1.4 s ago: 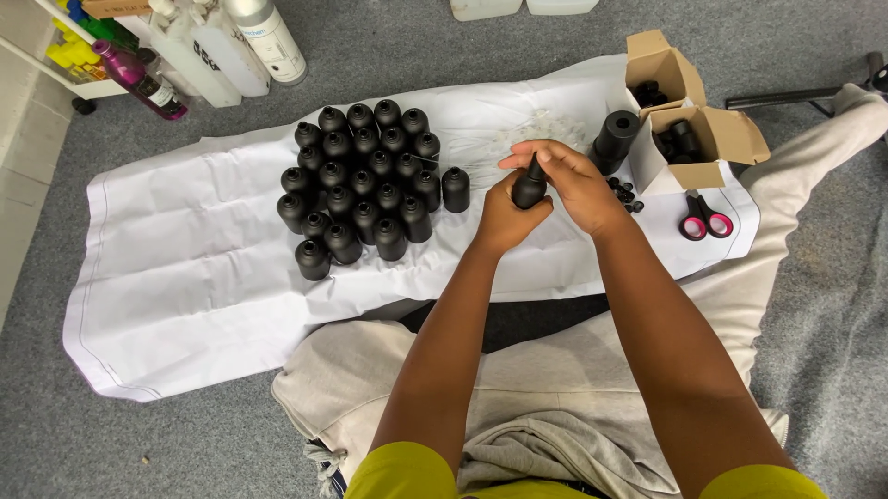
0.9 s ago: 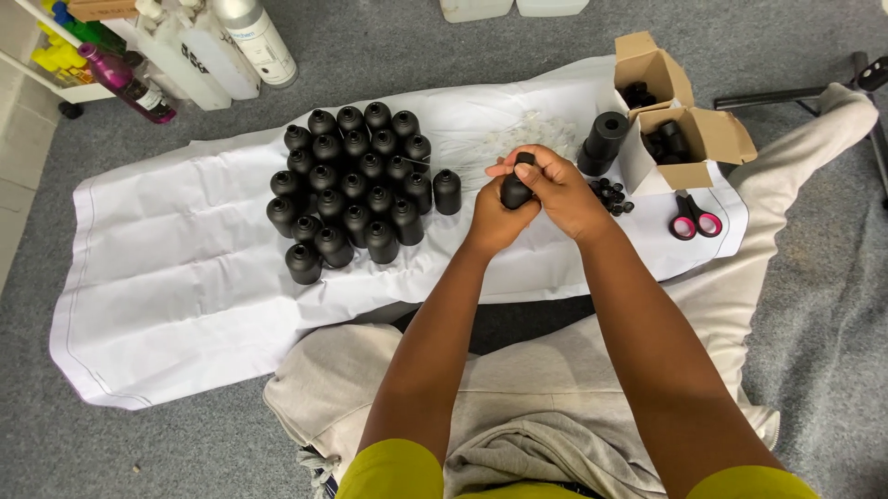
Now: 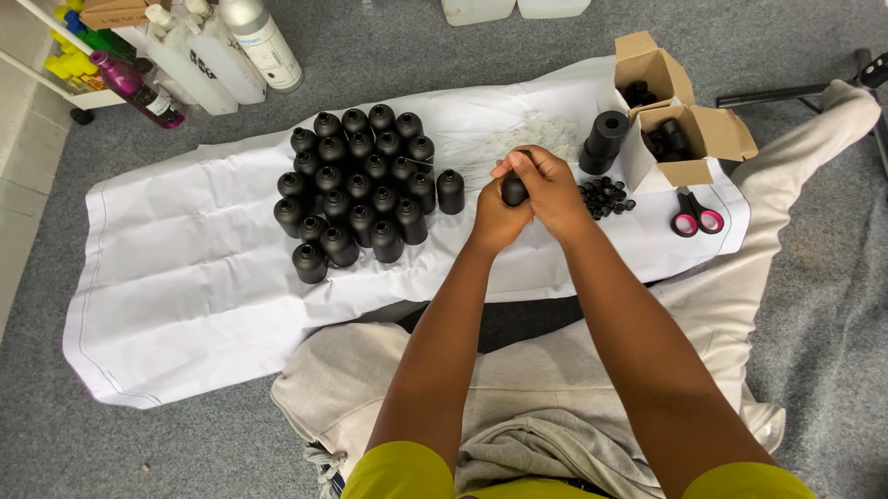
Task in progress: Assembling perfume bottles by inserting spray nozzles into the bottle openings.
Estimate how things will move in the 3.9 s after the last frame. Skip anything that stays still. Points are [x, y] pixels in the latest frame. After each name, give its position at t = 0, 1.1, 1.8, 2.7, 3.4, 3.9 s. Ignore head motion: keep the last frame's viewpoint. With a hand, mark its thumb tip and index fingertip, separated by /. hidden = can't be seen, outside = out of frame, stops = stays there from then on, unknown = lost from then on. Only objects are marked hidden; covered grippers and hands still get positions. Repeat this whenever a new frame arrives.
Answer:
black perfume bottle with spray nozzle: [513, 189] [528, 192] [522, 188] [520, 202] [511, 179] [514, 171]
left hand: [532, 198]/[531, 201] [548, 208]/[541, 196] [547, 199]/[536, 186] [544, 211]/[544, 209] [536, 182]/[530, 182] [540, 169]/[532, 169]
right hand: [514, 151]/[503, 165] [523, 159]/[546, 177] [517, 149]/[535, 168] [521, 137]/[524, 160] [509, 134]/[509, 154] [507, 126]/[510, 142]

